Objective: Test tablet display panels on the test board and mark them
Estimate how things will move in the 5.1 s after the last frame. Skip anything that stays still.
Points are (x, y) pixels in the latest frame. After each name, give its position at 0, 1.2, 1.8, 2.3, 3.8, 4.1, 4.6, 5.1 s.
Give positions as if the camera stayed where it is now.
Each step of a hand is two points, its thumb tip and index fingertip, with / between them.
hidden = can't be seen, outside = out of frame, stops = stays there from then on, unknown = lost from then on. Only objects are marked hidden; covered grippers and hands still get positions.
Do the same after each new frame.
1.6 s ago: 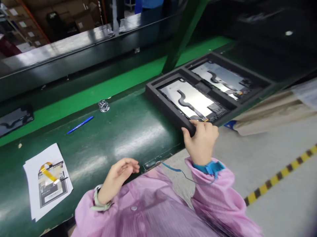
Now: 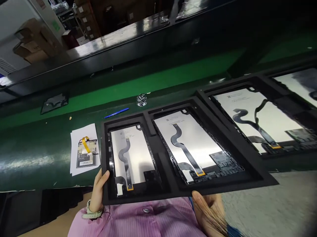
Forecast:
black foam two-slot tray: (166, 151) (158, 148) (157, 148) (153, 144) stops
tablet display panel with black flex cable: (132, 158) (129, 154) (130, 154) (126, 149) stops
tablet display panel with black flex cable: (196, 144) (176, 147) (183, 170) (181, 138) stops
blue marker pen: (116, 113) (116, 113) (117, 115) (133, 155) (148, 181) (149, 182) (157, 181) (233, 167)
blue pen cap: (107, 117) (107, 117) (109, 117) (120, 170) (119, 177) (120, 177) (120, 178) (112, 177)
left hand: (108, 170)/(110, 164) (106, 171)/(102, 161) (107, 171)/(104, 161) (113, 180)/(111, 167) (117, 177)/(123, 182) (117, 178)/(123, 182) (117, 178)/(123, 181) (114, 176)/(118, 179)

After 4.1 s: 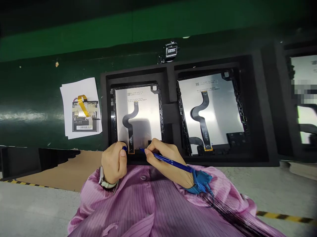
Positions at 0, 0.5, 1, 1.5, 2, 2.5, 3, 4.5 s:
tablet display panel with black flex cable: (137, 118) (137, 118) (137, 118) (137, 118) (129, 104) (125, 115) (110, 116) (170, 90)
blue marker pen: (166, 160) (183, 163) (284, 157) (293, 163) (315, 177) (196, 156) (134, 146) (237, 139)
blue pen cap: (124, 148) (123, 148) (111, 146) (114, 146) (151, 133) (85, 140) (60, 144) (160, 135)
left hand: (122, 149)/(127, 152) (121, 149)/(126, 151) (117, 146)/(120, 148) (129, 142)/(130, 141) (161, 132)/(156, 128) (123, 146)/(114, 137) (78, 149)/(87, 142) (170, 134)/(185, 124)
right hand: (147, 150)/(152, 157) (158, 149)/(159, 154) (235, 133)/(239, 147) (237, 134)/(242, 148) (255, 137)/(254, 148) (174, 151)/(168, 149) (116, 144)/(120, 149) (233, 128)/(228, 124)

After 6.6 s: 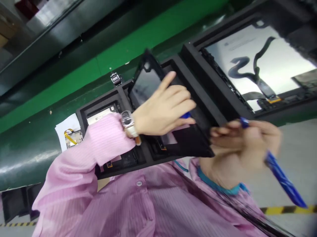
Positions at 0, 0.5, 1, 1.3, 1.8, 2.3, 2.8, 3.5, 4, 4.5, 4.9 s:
tablet display panel with black flex cable: (166, 109) (160, 112) stops
blue marker pen: (275, 168) (260, 170) (176, 172) (145, 173) (67, 91) (102, 97) (99, 99) stops
blue pen cap: (185, 115) (194, 143) (144, 170) (116, 181) (65, 99) (95, 100) (89, 103) stops
metal tally counter: (116, 79) (116, 79) (116, 79) (116, 79) (116, 79) (119, 83) (118, 84) stops
test board with yellow flex cable: (73, 138) (73, 138) (73, 138) (73, 138) (73, 138) (73, 138) (73, 138) (73, 138) (73, 145) (67, 146) (65, 146)
left hand: (195, 122)/(183, 114) (198, 147)/(197, 142) (150, 178)/(150, 163) (127, 184)/(123, 155) (73, 102)/(77, 98) (90, 99)/(97, 95) (69, 141)/(70, 128) (65, 120)/(68, 120) (73, 134)/(77, 124) (70, 128)/(79, 130) (60, 125)/(72, 125)
right hand: (229, 125)/(216, 121) (266, 150)/(224, 155) (147, 156)/(136, 153) (114, 164)/(100, 137) (101, 103)/(97, 82) (117, 87)/(114, 80) (118, 90)/(113, 74) (109, 147)/(101, 129) (107, 145)/(98, 132) (105, 148)/(101, 128) (106, 150)/(96, 134)

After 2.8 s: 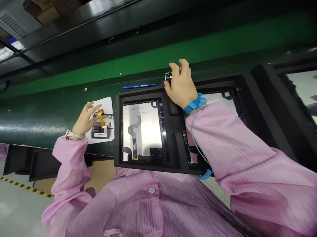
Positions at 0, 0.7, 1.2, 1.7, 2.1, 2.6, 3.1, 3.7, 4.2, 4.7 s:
left hand: (94, 118)/(100, 106) (99, 96)/(101, 97) (101, 113)/(108, 104) (104, 104)/(108, 110) (97, 98)/(104, 103) (97, 99)/(104, 105) (112, 110)/(111, 115) (120, 121)/(119, 126) (120, 124)/(117, 128) (122, 124)/(118, 129)
right hand: (165, 83)/(167, 66) (134, 137)/(132, 116) (135, 134)/(131, 118) (132, 136)/(133, 116) (133, 138)/(127, 119) (130, 121)/(124, 117) (123, 130)/(128, 134) (122, 131)/(130, 136) (125, 127)/(128, 132) (123, 127)/(127, 132)

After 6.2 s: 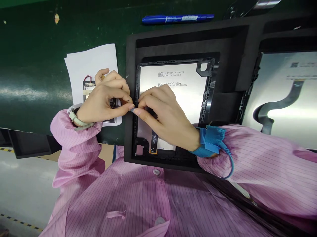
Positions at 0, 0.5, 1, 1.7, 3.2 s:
tablet display panel with black flex cable: (173, 107) (173, 107) (173, 107) (173, 107) (119, 109)
left hand: (140, 107)/(126, 110) (95, 115)/(100, 110) (109, 120)/(110, 107) (126, 139)/(118, 120) (86, 107)/(84, 69)
right hand: (134, 109)/(138, 114) (208, 145)/(204, 116) (204, 149)/(209, 123) (180, 138)/(195, 113) (109, 175)/(115, 117)

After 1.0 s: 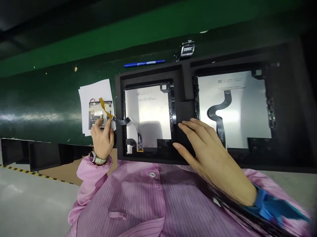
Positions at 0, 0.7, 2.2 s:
tablet display panel with black flex cable: (149, 120) (149, 120) (109, 114)
left hand: (109, 128)/(110, 119) (120, 140)/(115, 127) (92, 114)/(92, 96)
right hand: (174, 143)/(177, 125) (160, 137)/(169, 119) (104, 156)/(109, 121)

